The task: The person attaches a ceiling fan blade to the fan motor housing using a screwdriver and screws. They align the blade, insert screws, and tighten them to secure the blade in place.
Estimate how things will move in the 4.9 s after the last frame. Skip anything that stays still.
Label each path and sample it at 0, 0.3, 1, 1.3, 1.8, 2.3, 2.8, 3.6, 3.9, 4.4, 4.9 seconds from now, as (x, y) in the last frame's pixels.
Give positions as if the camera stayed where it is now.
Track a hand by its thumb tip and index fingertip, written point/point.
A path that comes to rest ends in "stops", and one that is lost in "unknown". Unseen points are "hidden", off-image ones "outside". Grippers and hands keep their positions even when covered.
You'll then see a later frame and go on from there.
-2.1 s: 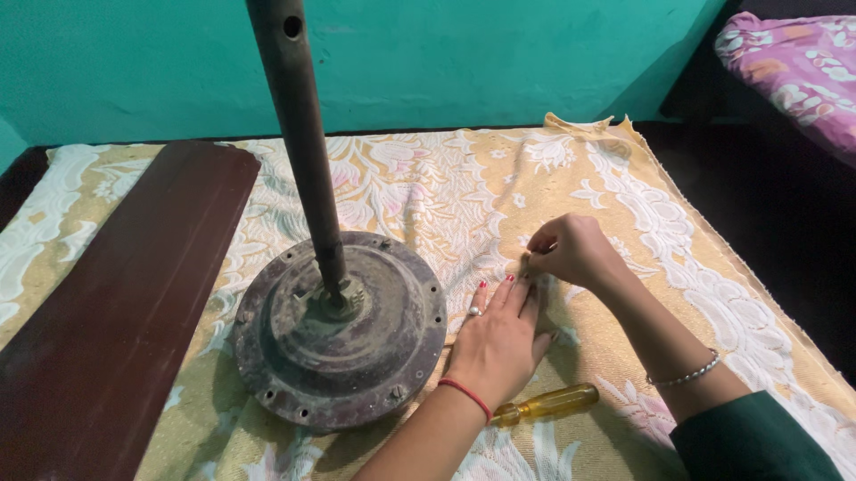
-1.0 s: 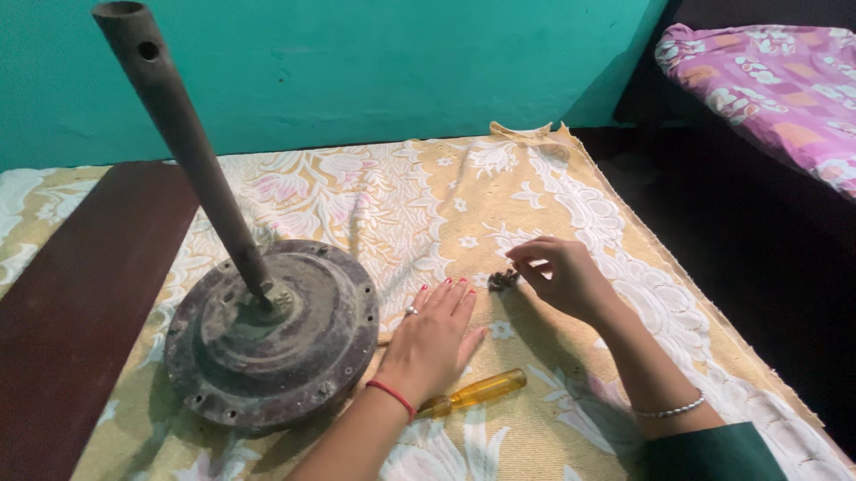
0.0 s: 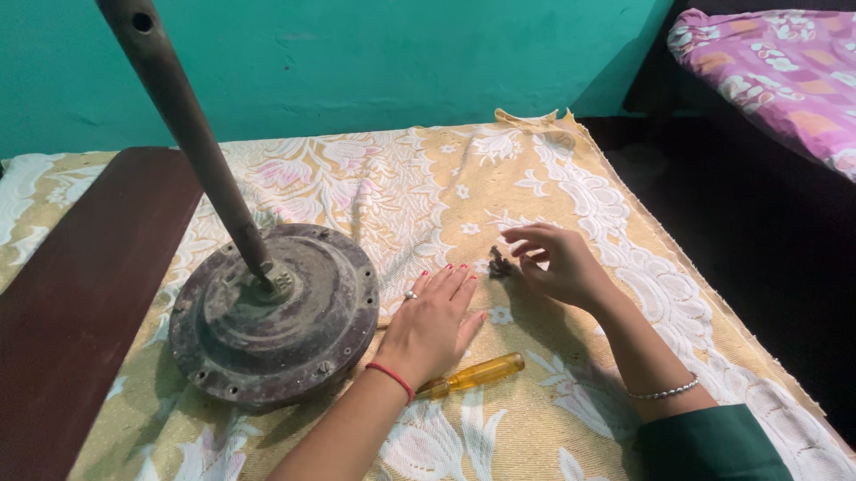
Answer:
small pile of dark screws: (499, 265) (496, 255) (486, 251) (488, 248) (479, 253) stops
left hand: (481, 317)/(470, 279) (481, 316)/(470, 278) (481, 316)/(470, 279) (481, 317)/(470, 278) (480, 315)/(469, 277) (475, 318)/(469, 277) (402, 308)/(397, 252) (205, 281)/(203, 274) (203, 278)/(206, 275) (161, 278)/(159, 266) (162, 286)/(156, 273)
right hand: (515, 268)/(499, 237) (493, 270)/(488, 241) (499, 261)/(491, 241) (510, 252)/(501, 240) (511, 246)/(497, 239) (486, 266)/(484, 234) (468, 276)/(464, 256) (436, 274)/(432, 247) (356, 290)/(351, 235) (299, 351)/(294, 270) (299, 365)/(300, 276)

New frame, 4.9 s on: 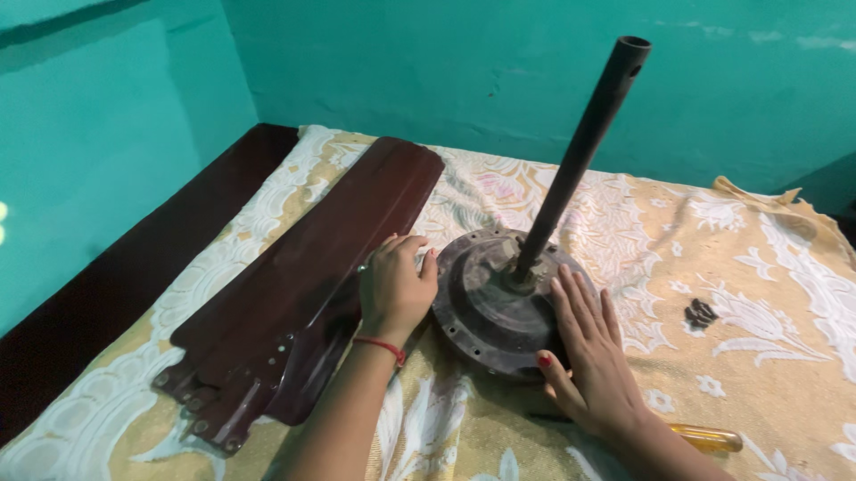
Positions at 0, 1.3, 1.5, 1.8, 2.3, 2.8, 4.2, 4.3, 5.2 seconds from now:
dark brown fan blade: (325, 265) (333, 262) (332, 260) (335, 260) (341, 264) (341, 264) (379, 281) (378, 279) (369, 264)
left hand: (432, 252)/(426, 241) (390, 292)/(341, 253) (389, 299)/(337, 243) (387, 297)/(331, 241) (391, 298)/(330, 220) (377, 265)/(325, 228) (406, 276)/(365, 237) (405, 272)/(367, 231) (366, 224)/(367, 222)
right hand: (542, 351)/(558, 277) (531, 379)/(535, 301) (532, 378)/(536, 300) (531, 377)/(533, 300) (531, 376)/(531, 302) (529, 376)/(530, 303) (525, 380)/(528, 307) stops

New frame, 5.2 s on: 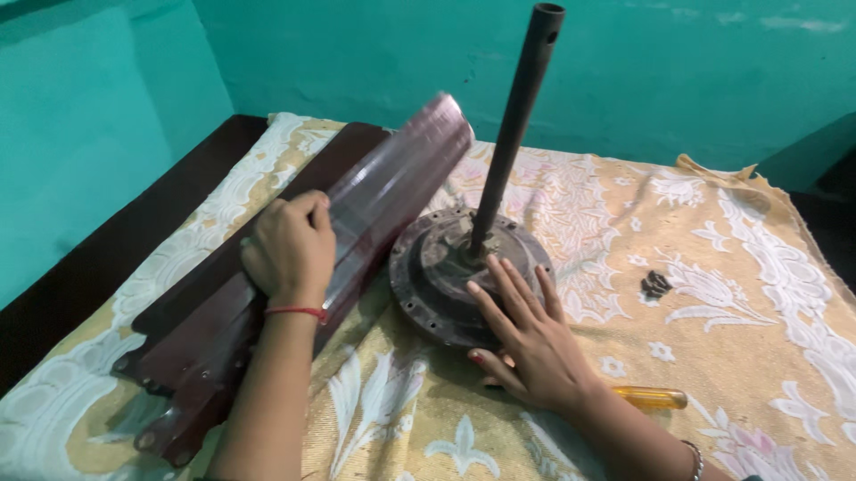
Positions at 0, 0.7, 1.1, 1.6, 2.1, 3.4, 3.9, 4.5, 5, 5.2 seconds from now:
dark brown fan blade: (334, 247) (311, 103) (422, 36) outside (777, 145) (835, 206) (727, 235) (674, 247) (666, 243) (666, 242)
left hand: (321, 204)/(323, 203) (307, 10)/outside outside outside outside (641, 348)/(617, 217) (589, 297)/(605, 193) (573, 283)/(578, 204) (590, 292)/(592, 208) (588, 298)/(601, 221)
right hand: (472, 349)/(475, 280) (500, 329)/(510, 255) (583, 257)/(618, 193) (621, 230)/(633, 183) (846, 186)/(775, 148) outside (787, 247)/(772, 241) (756, 248)/(737, 276) (745, 249)/(750, 274) (736, 249)/(744, 260)

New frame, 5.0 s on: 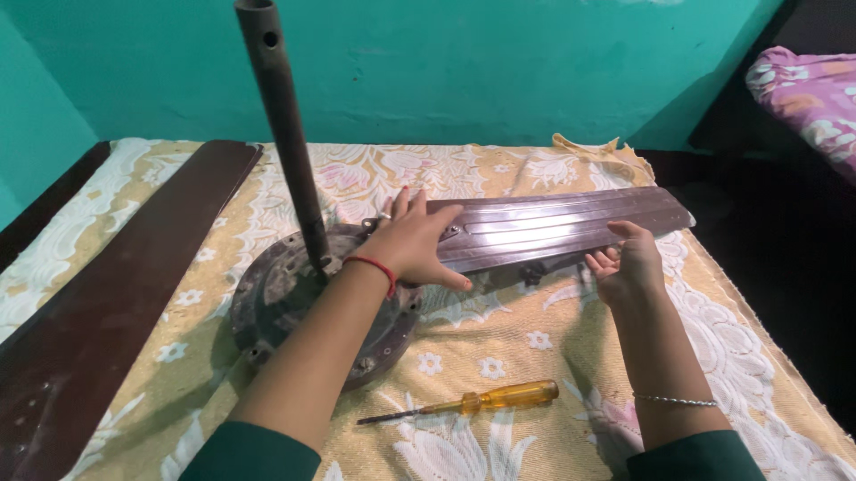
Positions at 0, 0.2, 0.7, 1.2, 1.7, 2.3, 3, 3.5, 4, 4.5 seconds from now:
dark brown fan blade: (538, 228) (537, 229) (523, 231) (524, 232) (526, 232) (525, 241) (538, 241) (598, 269) (611, 314) (624, 322)
left hand: (464, 294)/(459, 205) (461, 302)/(465, 219) (408, 259)/(406, 234) (425, 287)/(394, 240) (430, 283)/(396, 224) (401, 261)/(406, 262) (439, 279)/(432, 288) (457, 291)/(449, 300) (456, 284)/(453, 294) (300, 167)/(225, 101)
right hand: (610, 223)/(623, 244) (602, 225)/(616, 232) (518, 228)/(525, 234) (502, 253)/(488, 232) (486, 275)/(480, 256) (485, 268)/(495, 280) (519, 286)/(504, 198) (554, 347)/(528, 197) (538, 370)/(510, 230) (536, 368)/(503, 235)

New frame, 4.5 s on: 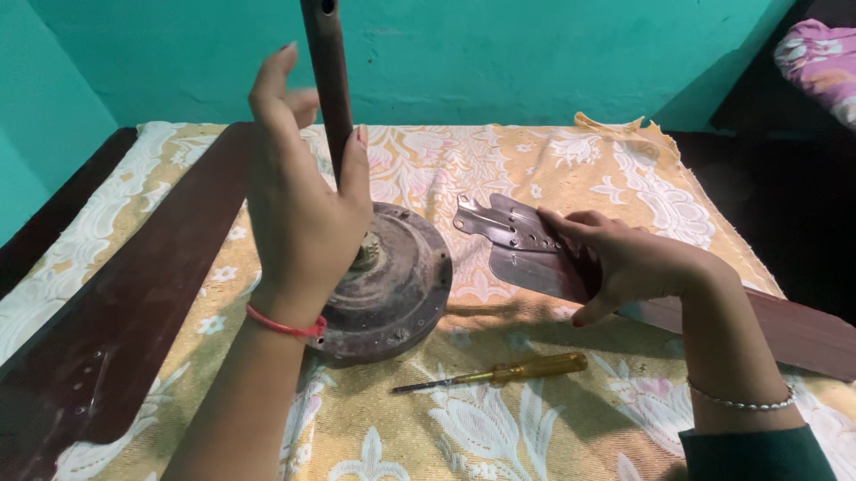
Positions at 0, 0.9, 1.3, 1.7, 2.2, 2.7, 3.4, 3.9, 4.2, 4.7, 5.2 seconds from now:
dark brown fan blade: (662, 287) (659, 292) (658, 292) (658, 292) (712, 277) (711, 267) (710, 268) (673, 310) (642, 325) (622, 338) (629, 339)
single small screw: hidden hidden hidden hidden hidden hidden hidden hidden (504, 301) (476, 272) (509, 233)
left hand: (360, 129)/(296, 62) (378, 243)/(368, 190) (366, 250)/(353, 222) (368, 248)/(352, 220) (419, 230)/(415, 221) (525, 273)/(538, 266) (552, 264)/(567, 248) (511, 355)/(519, 349) (509, 312)/(504, 297) (474, 287)/(467, 275) (532, 379)/(500, 368)
right hand: (573, 333)/(538, 205) (574, 337)/(540, 214) (578, 333)/(547, 212) (579, 332)/(550, 211) (621, 305)/(602, 189) (615, 295)/(607, 176) (603, 307)/(580, 182) (578, 348)/(541, 212) (561, 381)/(505, 239) (492, 303)/(469, 267) (524, 245)/(512, 225)

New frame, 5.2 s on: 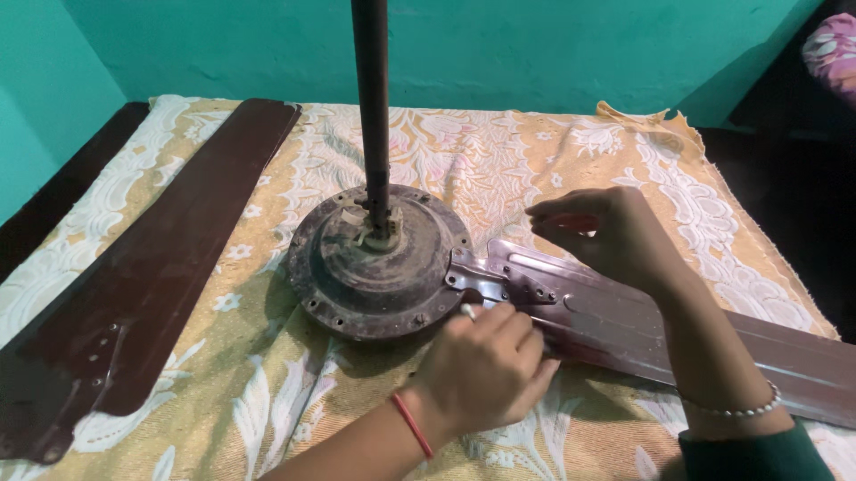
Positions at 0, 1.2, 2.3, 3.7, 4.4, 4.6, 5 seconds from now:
dark brown fan blade: (655, 331) (656, 305) (644, 288) (642, 277) stops
single small screw: (531, 220) (553, 227) (547, 202) (532, 215) (516, 228) (516, 228) (497, 236)
left hand: (552, 368)/(520, 356) (552, 319)/(542, 270) (576, 305)/(561, 261) (561, 312)/(551, 282) (578, 337)/(567, 340) (579, 342)/(568, 346) (587, 336)/(581, 346)
right hand: (545, 233)/(534, 212) (566, 236)/(551, 219) (560, 214)/(550, 196) (541, 225)/(535, 207) (522, 239)/(520, 223) (523, 239)/(517, 223) (508, 245)/(502, 229)

